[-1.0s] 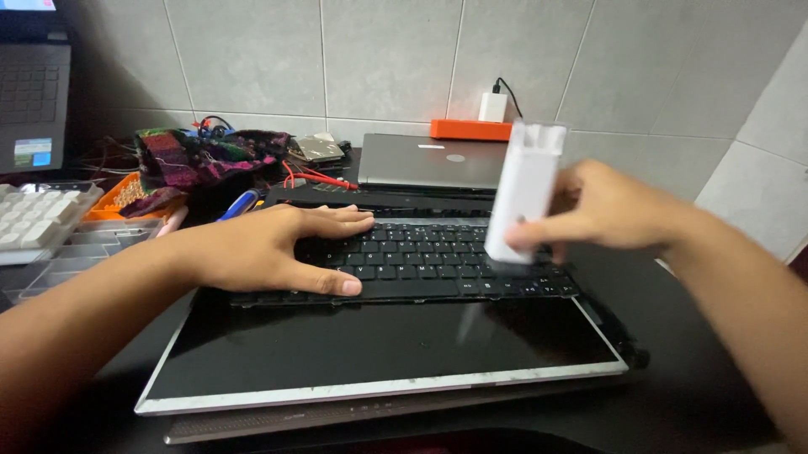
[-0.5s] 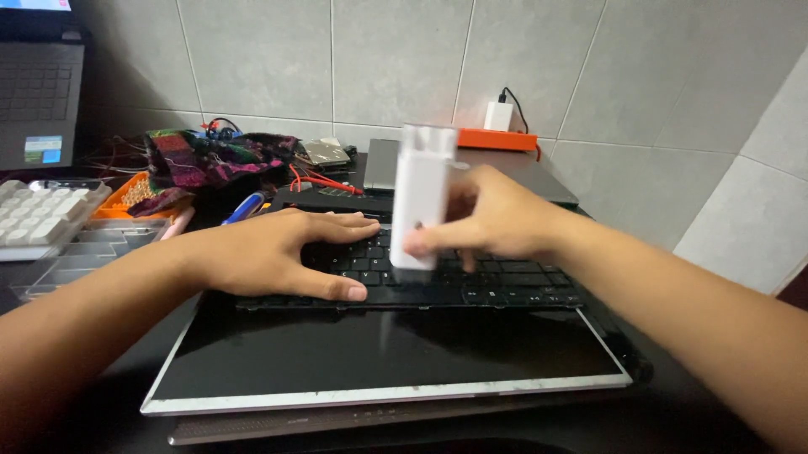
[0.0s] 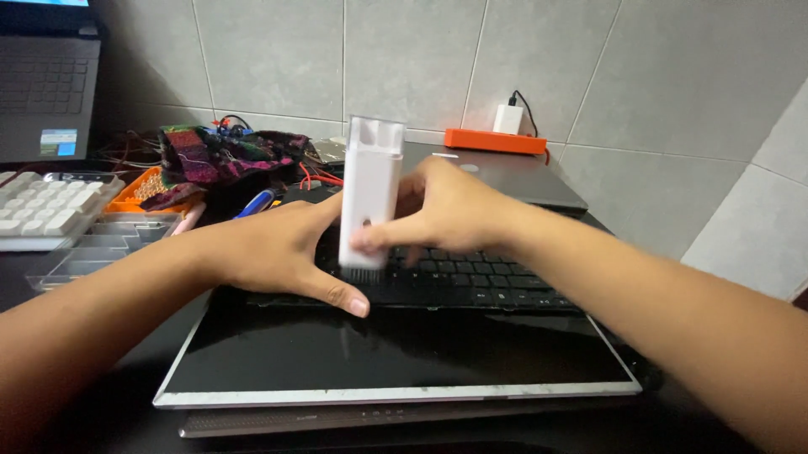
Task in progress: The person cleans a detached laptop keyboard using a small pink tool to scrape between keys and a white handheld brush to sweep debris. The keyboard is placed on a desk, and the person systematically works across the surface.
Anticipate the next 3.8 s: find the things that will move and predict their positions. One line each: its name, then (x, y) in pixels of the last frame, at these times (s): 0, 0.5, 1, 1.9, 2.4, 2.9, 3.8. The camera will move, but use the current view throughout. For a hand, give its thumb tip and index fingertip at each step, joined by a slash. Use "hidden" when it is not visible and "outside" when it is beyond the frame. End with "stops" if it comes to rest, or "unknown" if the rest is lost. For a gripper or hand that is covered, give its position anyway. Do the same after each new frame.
white handheld cleaning brush: (370, 199) (485, 209) (572, 209) (397, 205) (528, 205) (549, 208) (416, 199)
left hand: (362, 311)/(381, 218) (355, 319)/(373, 144) (362, 304)/(387, 170) (362, 312)/(394, 173) (361, 310)/(379, 170) (356, 314)/(383, 179) (391, 272)/(421, 182)
right hand: (354, 244)/(364, 238) (488, 260)/(462, 229) (552, 252)/(548, 243) (373, 253)/(364, 211) (524, 255)/(510, 212) (551, 262)/(535, 236) (411, 251)/(395, 244)

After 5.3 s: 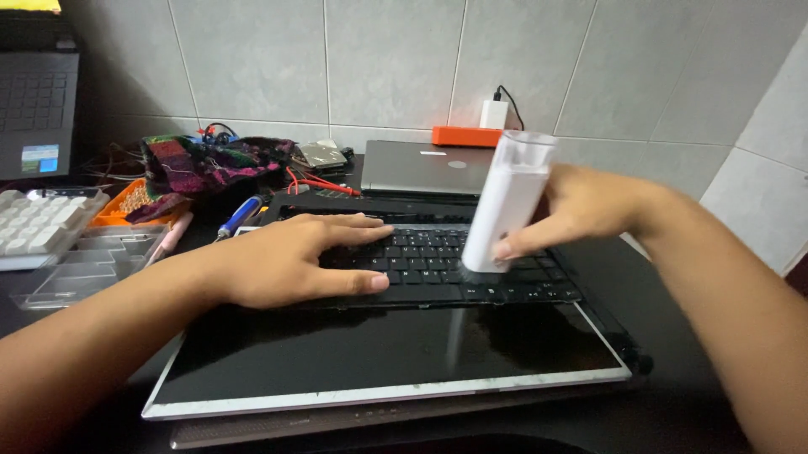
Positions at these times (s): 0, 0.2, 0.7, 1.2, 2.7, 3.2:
white handheld cleaning brush: (508, 206) (548, 204) (524, 202) (420, 218) (677, 208) (725, 206)
black detached laptop keyboard: (409, 266) (411, 266) (410, 266) (406, 280) (407, 266) (442, 137)
left hand: (380, 285)/(392, 232) (381, 286)/(393, 230) (375, 252)/(390, 220) (346, 165)/(375, 175) (372, 306)/(422, 226) (395, 160)/(422, 133)
right hand: (505, 255)/(480, 226) (549, 248)/(520, 227) (528, 251)/(496, 226) (404, 272)/(390, 229) (645, 247)/(631, 258) (701, 225)/(693, 232)

